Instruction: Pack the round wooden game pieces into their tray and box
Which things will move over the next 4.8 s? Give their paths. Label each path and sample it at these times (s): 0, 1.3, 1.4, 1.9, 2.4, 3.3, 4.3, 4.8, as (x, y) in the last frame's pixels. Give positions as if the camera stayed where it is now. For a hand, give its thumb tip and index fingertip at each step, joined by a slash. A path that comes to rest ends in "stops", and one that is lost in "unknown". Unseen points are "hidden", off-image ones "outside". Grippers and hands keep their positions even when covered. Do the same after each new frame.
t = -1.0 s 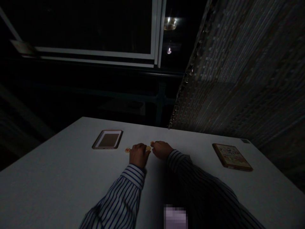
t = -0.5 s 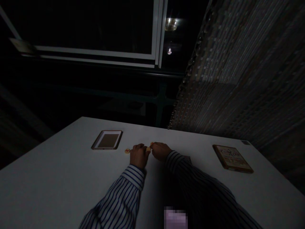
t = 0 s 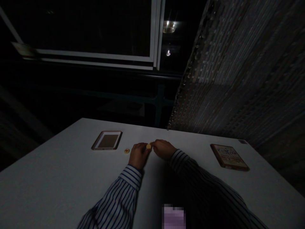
round wooden game piece: (149, 146) (169, 153) (169, 154) (168, 156) (169, 157) stops
left hand: (149, 149)/(149, 145) (170, 157)/(168, 150) (170, 158)/(168, 151) (168, 159)/(166, 155) (168, 159)/(168, 157) stops
right hand: (154, 148)/(150, 147) (176, 155)/(170, 152) (177, 155)/(171, 154) (176, 160)/(171, 156) (174, 161)/(170, 158) (175, 160)/(171, 157) (174, 163)/(170, 157) (173, 163)/(170, 160)

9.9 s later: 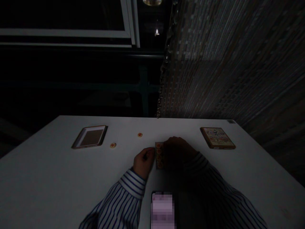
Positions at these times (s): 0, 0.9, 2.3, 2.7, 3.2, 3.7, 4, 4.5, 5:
left hand: (153, 152)/(154, 150) (153, 151)/(153, 149) (117, 153)/(117, 149) (109, 148)/(109, 145) (108, 149)/(109, 144) (110, 148)/(110, 142) (110, 147)/(109, 142) (109, 146)/(110, 142) (108, 145)/(107, 140)
right hand: (167, 148)/(168, 148) (169, 137)/(166, 134) (146, 145)/(142, 143) (134, 147)/(132, 146) (128, 144)/(127, 145) (119, 144)/(117, 143) (116, 144)/(113, 143) (116, 145)/(112, 145) (115, 145)/(108, 144)

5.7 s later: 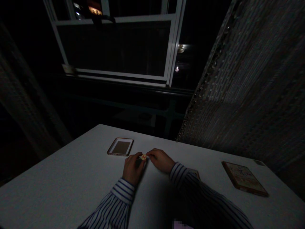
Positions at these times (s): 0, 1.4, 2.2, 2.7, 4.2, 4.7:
round wooden game piece with dark character: (144, 157) (174, 166) (186, 167) (187, 166) (186, 168) (185, 168)
left hand: (145, 160)/(142, 154) (174, 170)/(171, 162) (185, 172)/(183, 163) (186, 172)/(183, 164) (186, 173)/(183, 168) (184, 172)/(182, 168)
right hand: (150, 156)/(145, 156) (177, 165)/(172, 164) (187, 167)/(185, 167) (190, 166)/(187, 166) (189, 170)/(186, 168) (189, 170)/(184, 170)

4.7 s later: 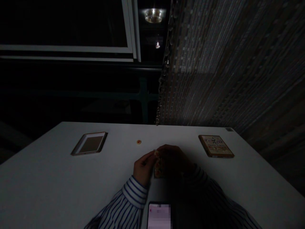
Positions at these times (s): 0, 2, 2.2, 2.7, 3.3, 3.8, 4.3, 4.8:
round wooden game piece with dark character: (156, 153) hidden (162, 150) (168, 147) (170, 148) hidden hidden hidden
left hand: (156, 156)/(155, 152) (153, 156)/(153, 154) (153, 157)/(153, 155) (154, 158)/(154, 156) (154, 159)/(154, 156) stops

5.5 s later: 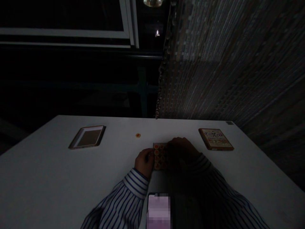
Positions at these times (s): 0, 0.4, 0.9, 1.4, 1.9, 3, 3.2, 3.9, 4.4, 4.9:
left hand: (152, 153)/(154, 150) (152, 153)/(154, 150) (152, 153)/(154, 150) (152, 153)/(154, 151) (152, 153)/(154, 150) (138, 134)/(135, 131) (139, 134)/(137, 131) (138, 137)/(136, 133) (138, 136)/(137, 134) (139, 134)/(139, 133)
right hand: (170, 148)/(170, 147) (171, 147)/(170, 147) (171, 147)/(170, 148) (171, 148)/(171, 148) (174, 139)/(172, 140) (160, 133)/(158, 133) (156, 133)/(155, 133) (146, 134)/(144, 133) (143, 135)/(140, 135) (144, 134)/(139, 135)

